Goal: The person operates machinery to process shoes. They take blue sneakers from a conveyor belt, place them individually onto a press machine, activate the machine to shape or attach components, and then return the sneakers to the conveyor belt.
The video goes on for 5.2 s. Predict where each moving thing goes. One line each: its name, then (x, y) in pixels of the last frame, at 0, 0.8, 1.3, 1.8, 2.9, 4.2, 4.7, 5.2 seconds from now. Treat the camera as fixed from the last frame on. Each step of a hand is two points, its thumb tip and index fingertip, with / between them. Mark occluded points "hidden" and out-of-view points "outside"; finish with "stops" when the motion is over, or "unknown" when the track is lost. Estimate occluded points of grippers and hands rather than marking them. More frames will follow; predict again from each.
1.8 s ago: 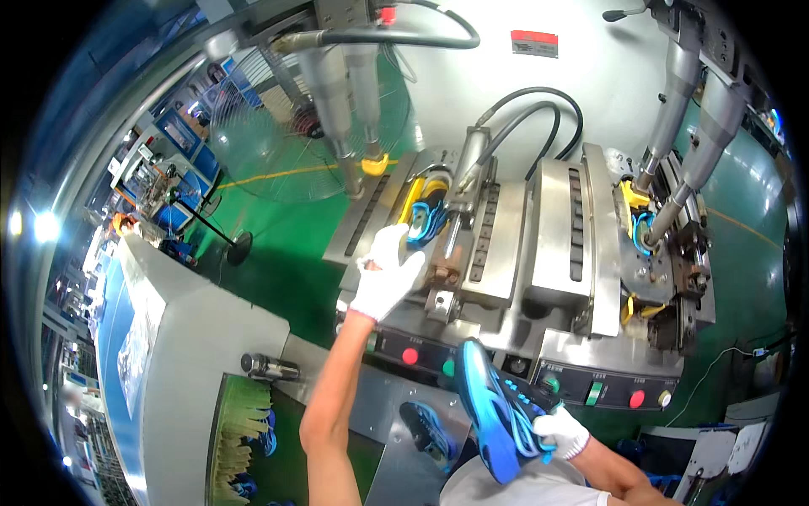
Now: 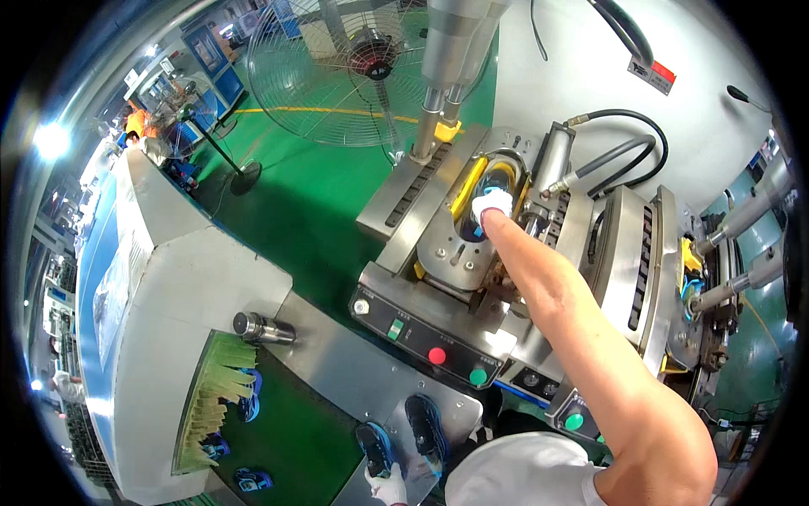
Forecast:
blue and black sneaker: (426, 430) (426, 430) (413, 435) outside hidden hidden hidden hidden
blue and black sneaker: (374, 449) (388, 437) (356, 446) (501, 475) hidden hidden hidden hidden
blue and black sneaker: (490, 202) (502, 177) stops
blue and black sneaker: (691, 296) (691, 296) (691, 296) (691, 296) (691, 296) (691, 296) (691, 296) (670, 297)
blue and black sneaker: (253, 479) (253, 479) hidden hidden hidden (284, 482) (522, 502) (629, 487)
left hand: (396, 466)/(367, 465) (412, 447)/(400, 443) (372, 459)/(365, 458) (479, 490)/(465, 475) outside (296, 472)/(291, 469) (552, 496)/(572, 478) (673, 314)/(660, 283)
right hand: (483, 201)/(488, 200) (494, 376)/(492, 334) (424, 424)/(430, 406) (530, 501)/(549, 488) unknown

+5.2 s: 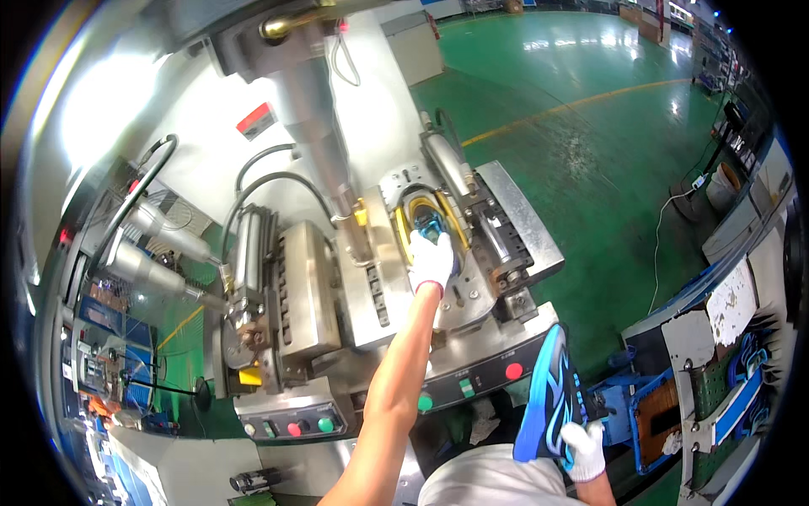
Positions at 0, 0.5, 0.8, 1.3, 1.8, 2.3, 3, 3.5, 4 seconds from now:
blue and black sneaker: (430, 228) (424, 272) (398, 450) (376, 484) stops
blue and black sneaker: (554, 398) (509, 302) (444, 224) (417, 241) (416, 221) stops
blue and black sneaker: outside outside outside outside outside outside (370, 501) (355, 402) (334, 403)
left hand: (445, 236)/(413, 230) (403, 298)/(379, 281) (385, 474)/(362, 455) (404, 482)/(379, 495) outside outside (313, 487)/(287, 474) (297, 426)/(284, 414) (271, 407)/(260, 394)
right hand: (564, 431)/(566, 417) (530, 330)/(531, 320) (441, 224)/(451, 213) (416, 249)/(419, 221) (463, 384)/(436, 356) (490, 460)/(500, 431) (372, 498)/(379, 476) (402, 415)/(358, 392) (376, 414)/(345, 395)

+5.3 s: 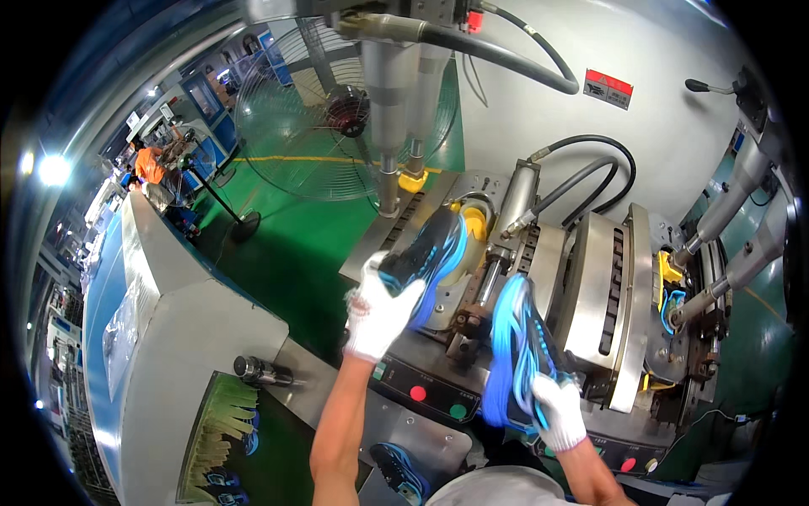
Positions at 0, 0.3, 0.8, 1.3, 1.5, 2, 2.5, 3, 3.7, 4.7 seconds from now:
blue and black sneaker: (427, 263) (337, 426) (371, 489) (373, 489) (370, 502) (373, 484) outside hidden hidden hidden
blue and black sneaker: (401, 472) (401, 472) (401, 472) (401, 472) (401, 472) (413, 487) outside hidden hidden hidden
blue and black sneaker: (520, 357) (425, 255) (478, 237) (453, 230) stops
blue and black sneaker: (227, 498) (227, 498) (227, 498) (227, 498) (227, 498) (227, 498) (227, 498) (227, 498) (227, 498) outside
left hand: (420, 287)/(387, 258) (343, 450)/(311, 435) (391, 503)/(364, 505) (398, 499)/(377, 500) outside (379, 499)/(368, 492) outside unknown
right hand: (533, 381)/(529, 366) (427, 242)/(431, 237) (464, 231)/(467, 230) (474, 402)/(456, 379) (438, 449)/(448, 410) (417, 492)/(437, 475) outside unknown

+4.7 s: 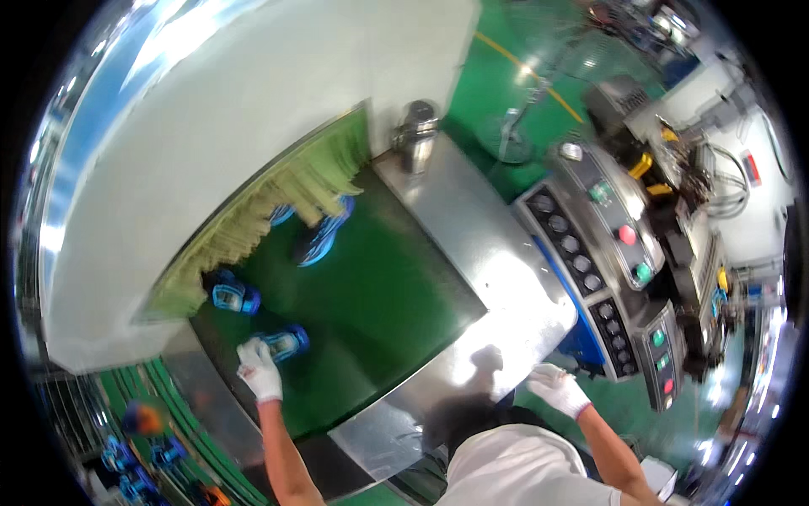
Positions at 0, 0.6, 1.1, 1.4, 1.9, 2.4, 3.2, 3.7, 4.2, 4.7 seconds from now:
blue and black sneaker: (718, 301) (718, 301) (698, 292) (688, 290) (654, 339) (501, 315) (518, 329) stops
blue and black sneaker: (281, 344) (655, 384) (670, 412) (681, 404) (695, 296) (692, 280) (719, 291) stops
blue and black sneaker: (324, 233) (324, 233) (324, 233) (324, 233) (324, 233) (324, 233) (326, 237) (485, 353) (651, 338) (710, 309)
left hand: (263, 346)/(258, 343) (679, 369)/(700, 346) (694, 305)/(690, 284) (691, 283)/(688, 269) (639, 341)/(640, 324) (508, 336)/(480, 326) (331, 220)/(316, 225) (466, 338)/(468, 332) (647, 270)/(657, 241) (647, 246)/(652, 225)
right hand: (529, 390)/(533, 374) (640, 381)/(634, 368) (644, 431)/(639, 424) (654, 423)/(652, 418) (694, 287)/(693, 290) (688, 285)/(697, 283) (593, 417)/(609, 400) (508, 392)/(513, 348) (652, 351)/(642, 327) (708, 334)/(696, 305)

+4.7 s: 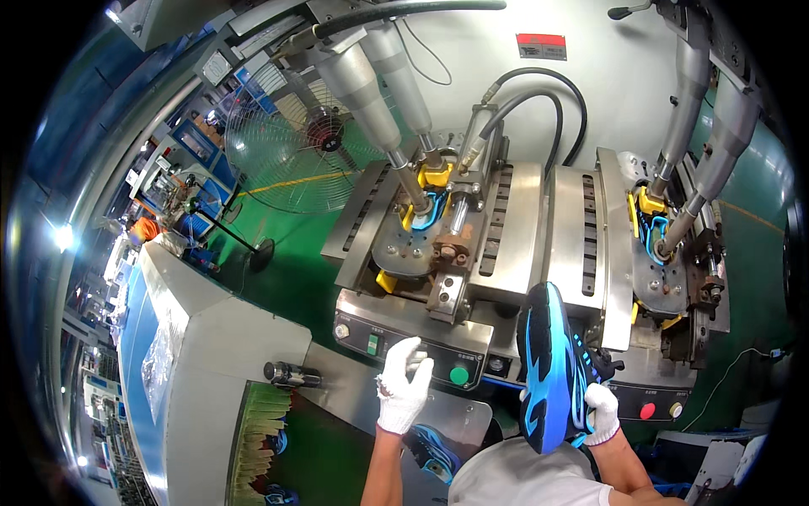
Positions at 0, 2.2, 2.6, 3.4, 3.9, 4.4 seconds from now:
blue and black sneaker: (434, 453) (434, 453) (434, 453) (417, 447) (545, 503) hidden
blue and black sneaker: (430, 209) (374, 475) (402, 480) (385, 484) (509, 466) hidden
blue and black sneaker: (557, 367) (460, 228) (436, 230) (430, 197) stops
left hand: (426, 364)/(416, 342) (382, 486)/(361, 487) (425, 484)/(408, 491) (398, 491)/(392, 492) (502, 485)/(486, 463) outside/(699, 495)
right hand: (584, 393)/(551, 361) (444, 224)/(449, 219) (419, 248)/(424, 230) (436, 447)/(450, 434) (541, 491)/(567, 475) unknown

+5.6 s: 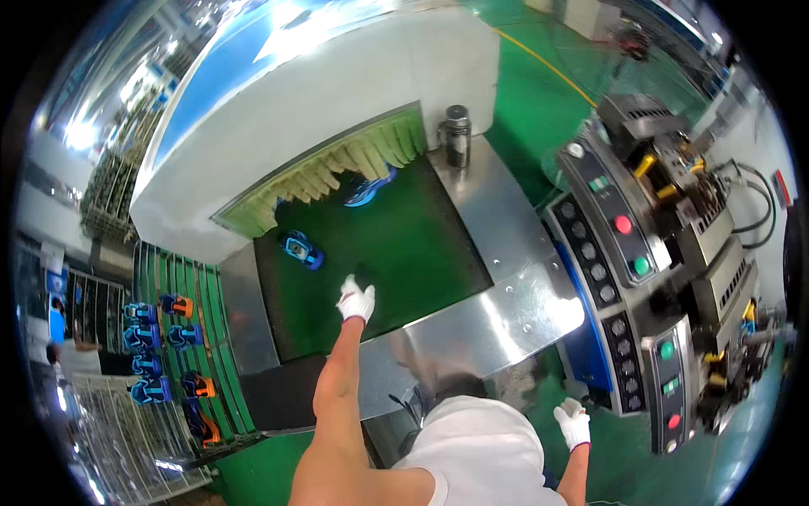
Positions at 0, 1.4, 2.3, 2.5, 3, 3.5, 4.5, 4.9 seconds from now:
blue and black sneaker: (743, 322) (743, 322) (729, 336) (705, 340) (537, 296) (536, 296) (536, 296) hidden
blue and black sneaker: (302, 249) (659, 384) (709, 415) (740, 349) (722, 334) (738, 335) stops
blue and black sneaker: (368, 190) (368, 190) (368, 190) (368, 190) (368, 190) (368, 190) (455, 280) (576, 316)
left hand: (371, 287)/(349, 275) (697, 340)/(717, 316) (721, 324)/(719, 310) (679, 323)/(678, 308) (509, 313)/(497, 290) (501, 306)/(486, 288) (444, 264)/(446, 255) (624, 276)/(643, 247)
right hand: (556, 412)/(567, 400) (662, 402)/(672, 387) (693, 425)/(693, 424) (730, 349)/(726, 351) (715, 322)/(716, 327) (620, 359)/(647, 335) (526, 336)/(539, 313) (594, 312)/(582, 307)

